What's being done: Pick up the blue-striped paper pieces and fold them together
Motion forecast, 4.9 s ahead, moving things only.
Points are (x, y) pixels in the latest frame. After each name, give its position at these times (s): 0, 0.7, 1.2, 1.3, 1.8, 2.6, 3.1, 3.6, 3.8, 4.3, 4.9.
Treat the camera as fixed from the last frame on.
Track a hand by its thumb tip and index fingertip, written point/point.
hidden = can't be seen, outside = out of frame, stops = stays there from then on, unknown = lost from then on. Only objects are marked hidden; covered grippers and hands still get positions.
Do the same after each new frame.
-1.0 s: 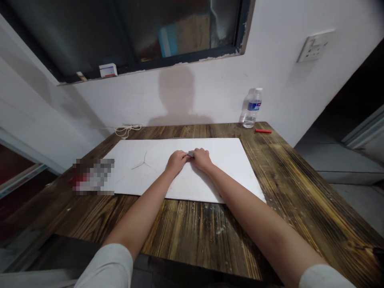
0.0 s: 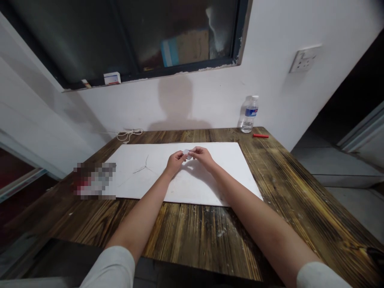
blue-striped paper pieces: (188, 154) (207, 169) (204, 169) (203, 168) (209, 177) (211, 179) (212, 183) (210, 185) (201, 172) (193, 166) (201, 164)
left hand: (188, 154)/(186, 159) (204, 170)/(205, 164) (202, 168)/(202, 170) (200, 166)/(200, 168) (211, 183)/(219, 171) (206, 185)/(205, 172) (209, 192)/(213, 187) (205, 184)/(206, 170) (211, 202)/(219, 191) (196, 175)/(194, 168) (216, 184)/(218, 173)
right hand: (188, 153)/(191, 154) (213, 165)/(213, 165) (218, 171)/(216, 173) (218, 171)/(217, 173) (217, 171)/(213, 174) (219, 177)/(216, 180) (220, 181)/(212, 178) (215, 190)/(209, 178) (215, 180)/(210, 169) (216, 180)/(212, 180) (219, 173)/(216, 159)

